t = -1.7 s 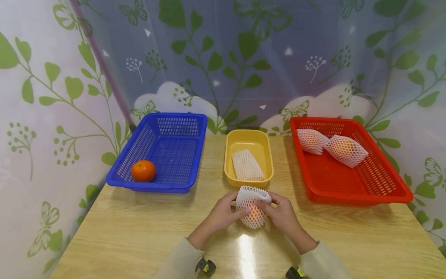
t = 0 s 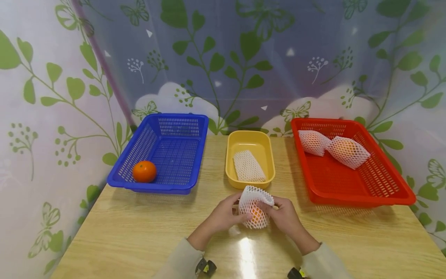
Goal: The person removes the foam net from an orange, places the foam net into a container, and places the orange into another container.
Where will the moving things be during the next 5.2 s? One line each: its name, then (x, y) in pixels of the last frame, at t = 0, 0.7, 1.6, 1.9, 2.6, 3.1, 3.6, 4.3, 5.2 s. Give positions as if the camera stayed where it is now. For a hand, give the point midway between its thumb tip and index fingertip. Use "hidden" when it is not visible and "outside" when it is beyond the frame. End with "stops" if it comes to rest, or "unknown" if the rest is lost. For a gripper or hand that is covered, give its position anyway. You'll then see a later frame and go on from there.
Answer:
white foam net: (255, 205) (257, 204) (258, 205) (259, 204) (259, 204) (259, 202) (260, 201) stops

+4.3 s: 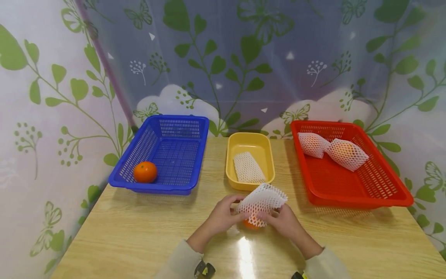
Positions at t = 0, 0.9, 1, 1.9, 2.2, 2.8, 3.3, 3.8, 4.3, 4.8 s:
white foam net: (261, 203) (263, 200) (262, 199) (263, 192) (266, 184) (260, 166) (252, 159) (247, 160) stops
right hand: (257, 202) (258, 204) (258, 204) (260, 197) (263, 189) (260, 171) (255, 162) (252, 159) (249, 158) (241, 166)

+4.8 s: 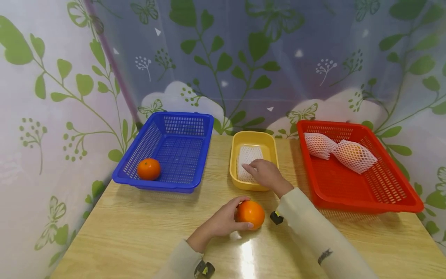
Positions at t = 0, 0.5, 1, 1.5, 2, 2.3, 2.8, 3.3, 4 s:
orange: (251, 215) (251, 215) (251, 215) (250, 216) (247, 212) (239, 205) (226, 183) (204, 170) (171, 153)
left hand: (250, 207) (249, 208) (249, 209) (249, 210) (248, 206) (239, 198) (224, 176) (201, 164) (169, 147)
right hand: (245, 166) (244, 170) (243, 170) (244, 171) (245, 166) (239, 163) (228, 160) (215, 158) (196, 162)

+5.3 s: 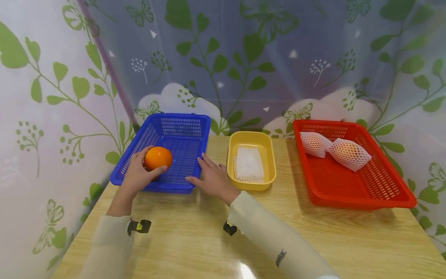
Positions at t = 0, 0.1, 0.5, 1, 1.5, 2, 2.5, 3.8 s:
orange: (159, 160) (158, 161) (158, 163) (161, 165) (162, 163) (166, 168) (168, 172) (170, 174)
left hand: (162, 155) (162, 158) (163, 158) (170, 159) (169, 157) (174, 165) (178, 169) (183, 167)

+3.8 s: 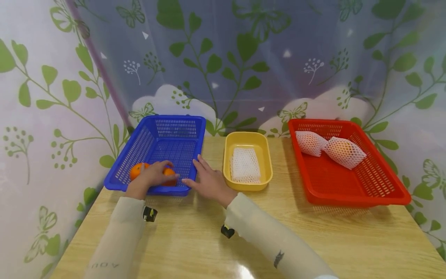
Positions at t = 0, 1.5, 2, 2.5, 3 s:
left hand: (178, 169) (230, 161) (262, 174) (285, 175) (312, 178)
right hand: (191, 167) (247, 169) (291, 167) (320, 153) (333, 139)

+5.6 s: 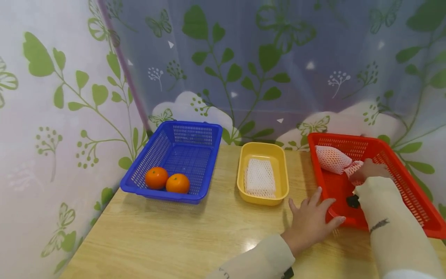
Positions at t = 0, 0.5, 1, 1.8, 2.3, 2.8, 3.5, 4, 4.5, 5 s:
orange wrapped in white foam net: hidden hidden (364, 172) (354, 177) (334, 175) (316, 176) (288, 184) (273, 190) (272, 193) (269, 207)
left hand: (334, 205) (335, 205) (333, 204) (330, 197) (313, 192) (298, 184) (269, 165) (266, 179) (264, 183) (261, 196)

